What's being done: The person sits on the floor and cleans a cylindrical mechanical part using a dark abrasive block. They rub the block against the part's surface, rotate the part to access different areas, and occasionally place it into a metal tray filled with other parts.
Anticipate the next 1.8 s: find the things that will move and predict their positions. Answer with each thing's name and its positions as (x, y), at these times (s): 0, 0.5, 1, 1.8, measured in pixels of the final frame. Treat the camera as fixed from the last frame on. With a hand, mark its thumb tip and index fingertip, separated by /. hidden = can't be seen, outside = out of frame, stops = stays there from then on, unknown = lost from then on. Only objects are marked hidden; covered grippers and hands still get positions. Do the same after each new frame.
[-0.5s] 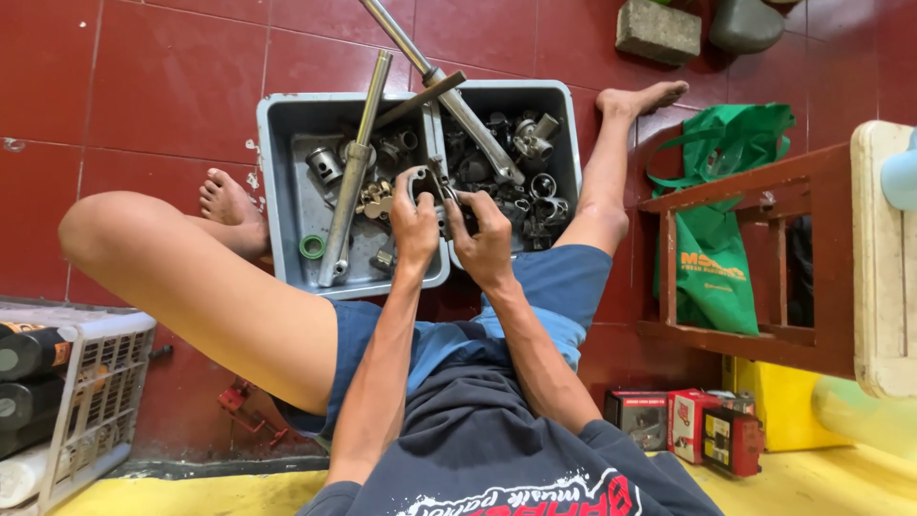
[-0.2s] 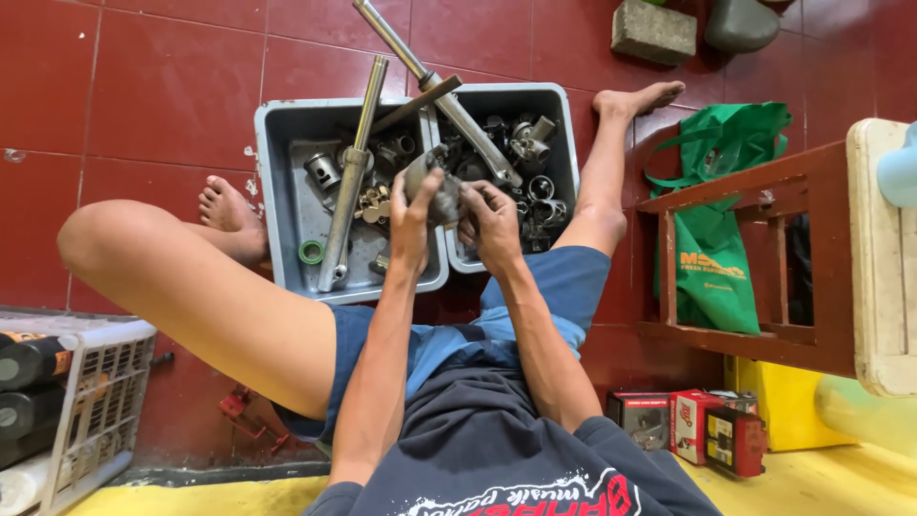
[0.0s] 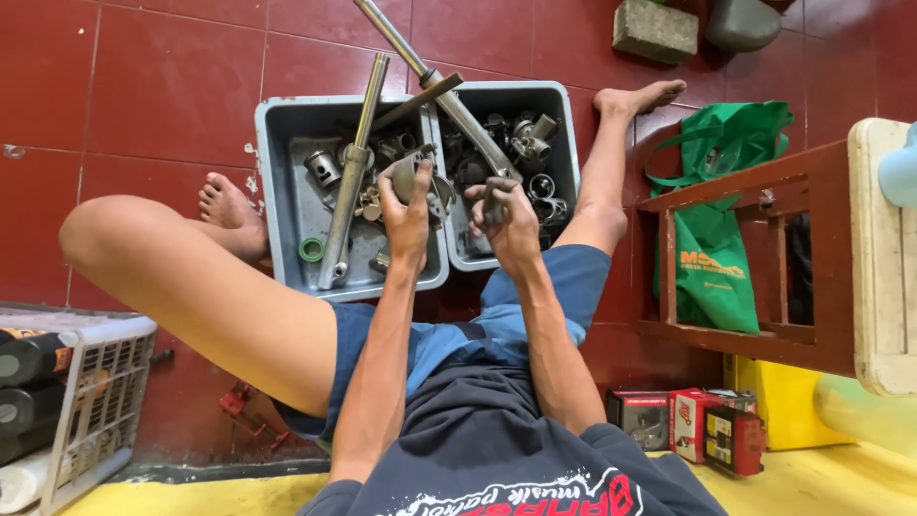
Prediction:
cylindrical metal mechanical part: (415, 182) (429, 192) (425, 200) (367, 188)
dark abrasive block: (494, 202) (467, 208) (462, 214) (493, 212)
left hand: (426, 164)/(409, 164) (441, 170)/(428, 175) (426, 175)/(417, 182) (343, 155)/(350, 167)
right hand: (494, 190)/(487, 180) (450, 199)/(451, 193) (454, 202)/(452, 202) (493, 191)/(488, 199)

